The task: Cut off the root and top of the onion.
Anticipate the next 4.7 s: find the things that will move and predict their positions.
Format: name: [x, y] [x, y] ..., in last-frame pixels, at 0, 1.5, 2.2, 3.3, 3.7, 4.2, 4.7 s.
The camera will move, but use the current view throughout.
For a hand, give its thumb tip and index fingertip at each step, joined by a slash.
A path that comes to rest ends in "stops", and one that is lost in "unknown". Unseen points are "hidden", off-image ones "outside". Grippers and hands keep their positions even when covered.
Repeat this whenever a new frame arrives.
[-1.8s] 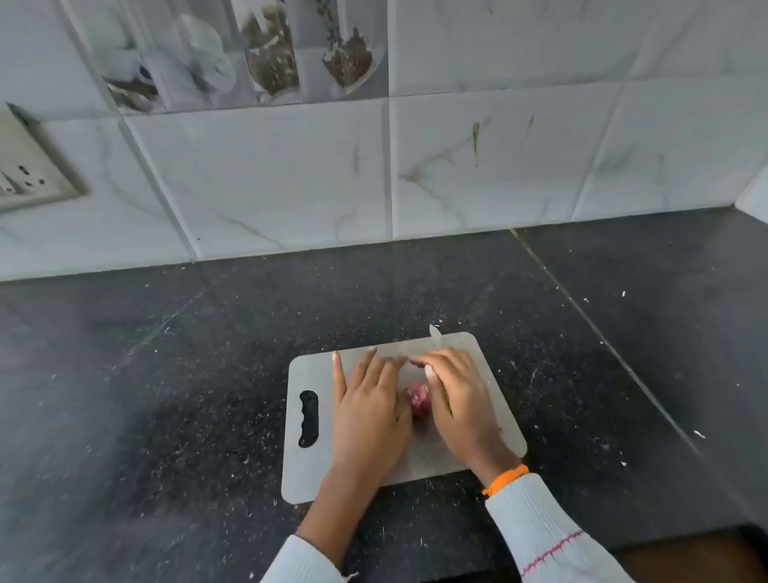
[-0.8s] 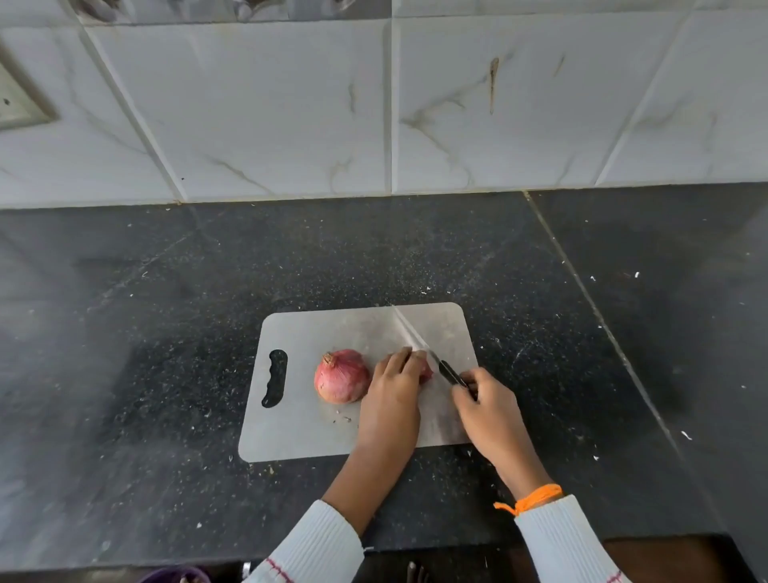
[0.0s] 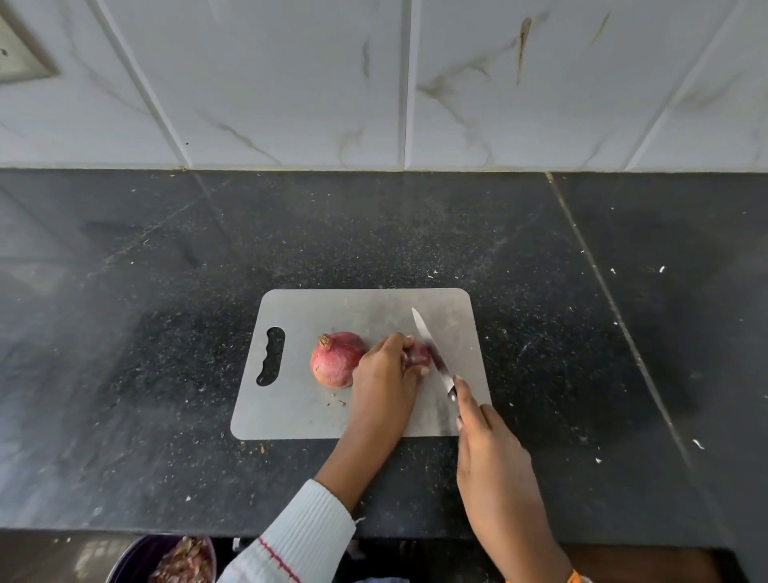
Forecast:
small red onion: [415, 356] [411, 367] [408, 377] [414, 374] [413, 370] [419, 366] [415, 359]
black-handled knife: [440, 367] [440, 345] [433, 316] [469, 284] [442, 304] [450, 315] [451, 356]
left hand: [418, 361]/[415, 340] [407, 382]/[410, 336] [404, 382]/[408, 353] [418, 372]/[406, 357] [422, 376]/[411, 339] [427, 377]/[417, 348] [405, 364]/[412, 343]
right hand: [459, 420]/[457, 358] [456, 412]/[453, 359] [423, 363]/[431, 346] [453, 340]/[462, 334] [443, 345]/[448, 346] [463, 348]/[450, 343] [463, 386]/[451, 402]

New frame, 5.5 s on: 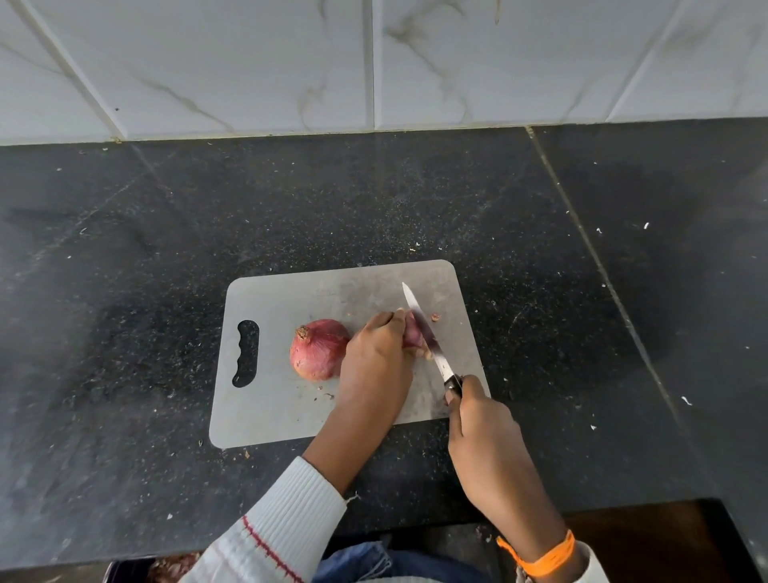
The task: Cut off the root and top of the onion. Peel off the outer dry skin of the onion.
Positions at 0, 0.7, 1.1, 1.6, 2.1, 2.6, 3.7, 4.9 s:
small red onion: [410, 332] [405, 327] [406, 326] [402, 336] [403, 345] [395, 349] [387, 334] [404, 329]
black-handled knife: [436, 350] [421, 330] [428, 356] [418, 339] [443, 300] [439, 277] [412, 338] [431, 343]
left hand: [405, 344]/[414, 338] [395, 338]/[403, 333] [393, 331]/[400, 311] [392, 348]/[398, 310] [394, 339]/[402, 326] [404, 337]/[410, 342] [379, 321]/[394, 328] [398, 315]/[414, 326]
right hand: [447, 387]/[443, 388] [441, 367]/[438, 370] [443, 391]/[440, 378] [445, 379]/[438, 369] [429, 351]/[427, 340] [417, 332]/[412, 322] [430, 383]/[411, 388] [433, 397]/[427, 418]

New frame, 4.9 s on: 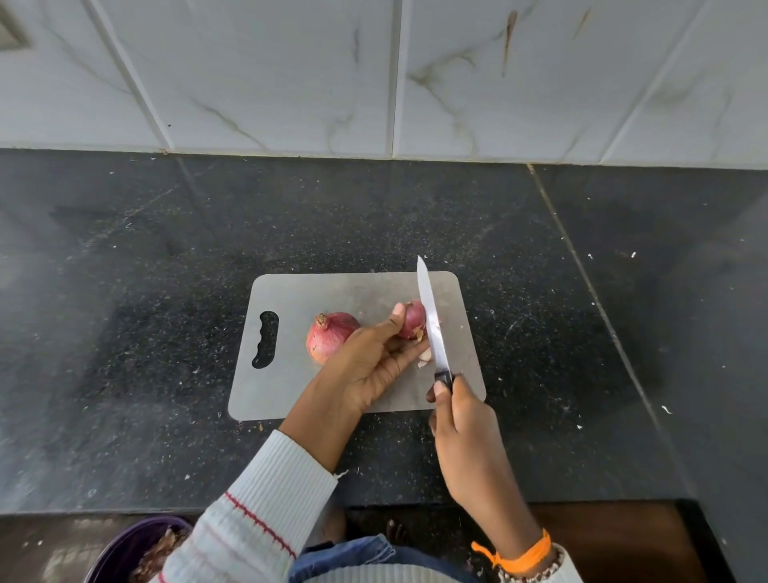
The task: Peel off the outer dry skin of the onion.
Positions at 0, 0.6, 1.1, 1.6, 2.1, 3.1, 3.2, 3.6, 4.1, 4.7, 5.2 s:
small red onion: [412, 320] [399, 312] [410, 323] [418, 329] [417, 333] [423, 334] [423, 335] [435, 330] [435, 335] [426, 329] [422, 335]
black-handled knife: [434, 333] [424, 299] [404, 298] stops
left hand: [407, 308]/[421, 318] [381, 293]/[410, 309] [394, 309]/[412, 312] [419, 328]/[421, 312] [407, 320]/[416, 315] [407, 318]/[412, 311] [407, 322]/[410, 313] [398, 315]/[403, 309] [400, 320]/[423, 295] [395, 329]/[417, 310] [407, 328]/[409, 314]
right hand: [434, 378]/[428, 397] [442, 336]/[445, 319] [405, 339]/[409, 304] [409, 344]/[419, 309] [399, 347]/[414, 318] [414, 347]/[424, 318] [416, 348]/[423, 320] [437, 333]/[430, 313] [449, 320]/[435, 317] [417, 342]/[431, 310] [412, 346]/[421, 319]

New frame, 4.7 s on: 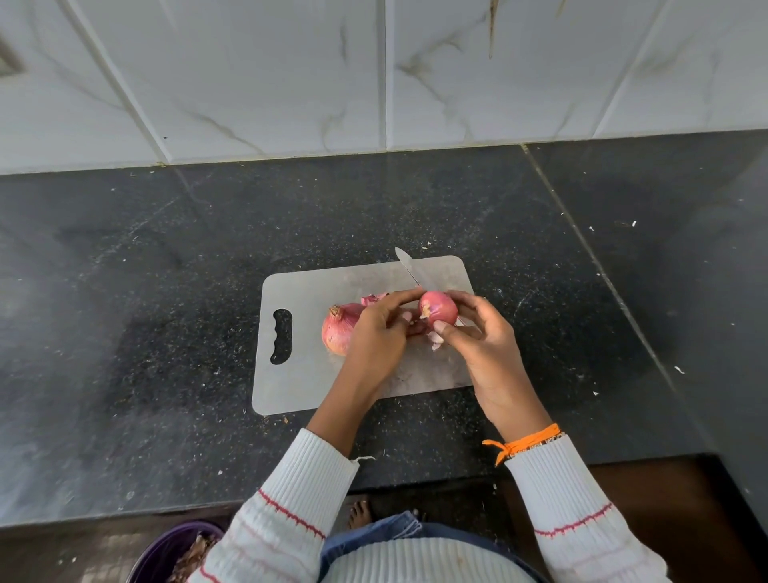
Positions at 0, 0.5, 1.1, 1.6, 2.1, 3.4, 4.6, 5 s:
small red onion: [438, 310] [435, 316] [437, 317] [445, 320] [439, 326] [427, 317] [410, 309] [402, 318]
left hand: [408, 314]/[427, 293] [419, 311]/[420, 298] [418, 308]/[417, 306] [434, 307]/[435, 292] [412, 308]/[414, 309] [421, 318]/[428, 312] [391, 307]/[412, 303] [404, 295]/[422, 313]
right hand: [431, 324]/[442, 292] [426, 328]/[433, 299] [426, 332]/[428, 298] [440, 338]/[441, 299] [429, 342]/[433, 308] [433, 324]/[439, 316] [444, 326]/[448, 322] [459, 322]/[460, 320]

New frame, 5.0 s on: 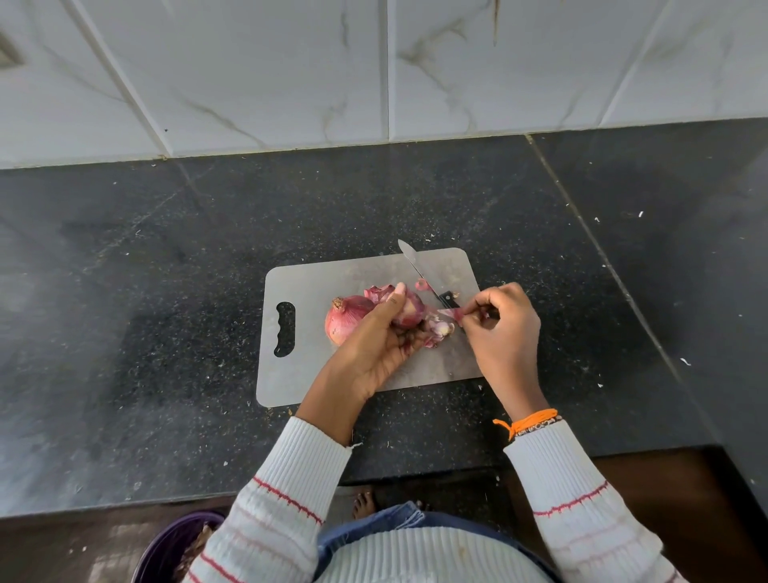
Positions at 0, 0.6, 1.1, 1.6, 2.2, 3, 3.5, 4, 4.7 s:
small red onion: [406, 310] [413, 318] [421, 322] [424, 319] [422, 301] [423, 308] [431, 315] [428, 311] [428, 307]
left hand: [408, 287]/[425, 305] [409, 295]/[435, 305] [419, 301]/[435, 297] [426, 301]/[430, 322] [432, 315]/[429, 280] [438, 324]/[433, 285] [448, 329]/[432, 297] [431, 323]/[427, 293] [434, 327]/[430, 286]
right hand: [462, 314]/[464, 312] [427, 311]/[428, 300] [439, 310]/[437, 308] [440, 312]/[439, 309] [456, 315]/[452, 311] [441, 307]/[444, 300] [447, 304]/[447, 302] [462, 306]/[452, 299] [451, 317]/[454, 315]

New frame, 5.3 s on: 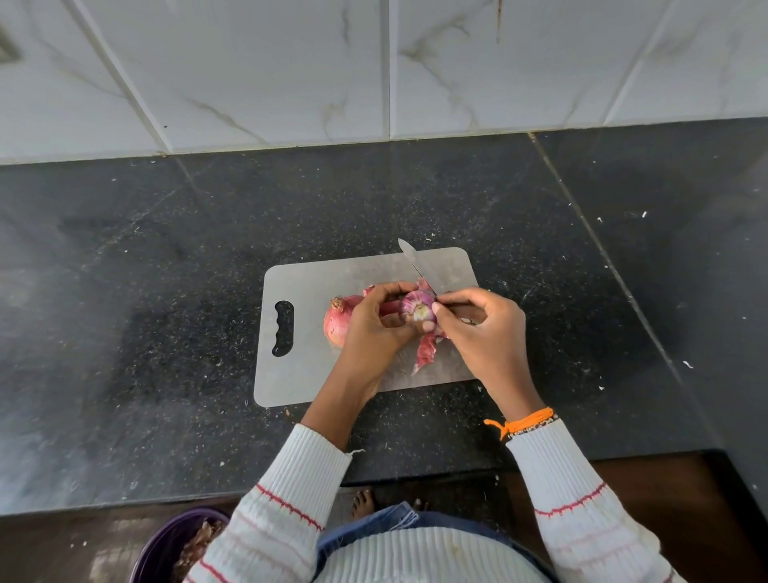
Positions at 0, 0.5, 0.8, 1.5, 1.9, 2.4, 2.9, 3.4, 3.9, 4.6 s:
right hand: [434, 305]/[435, 297] [435, 307]/[438, 303] [441, 309]/[442, 305] [446, 308]/[445, 308] [439, 307]/[438, 301] [452, 298]/[447, 295] [442, 305]/[443, 301] [457, 302]/[447, 307] [444, 309]/[445, 296] [445, 306]/[445, 299]

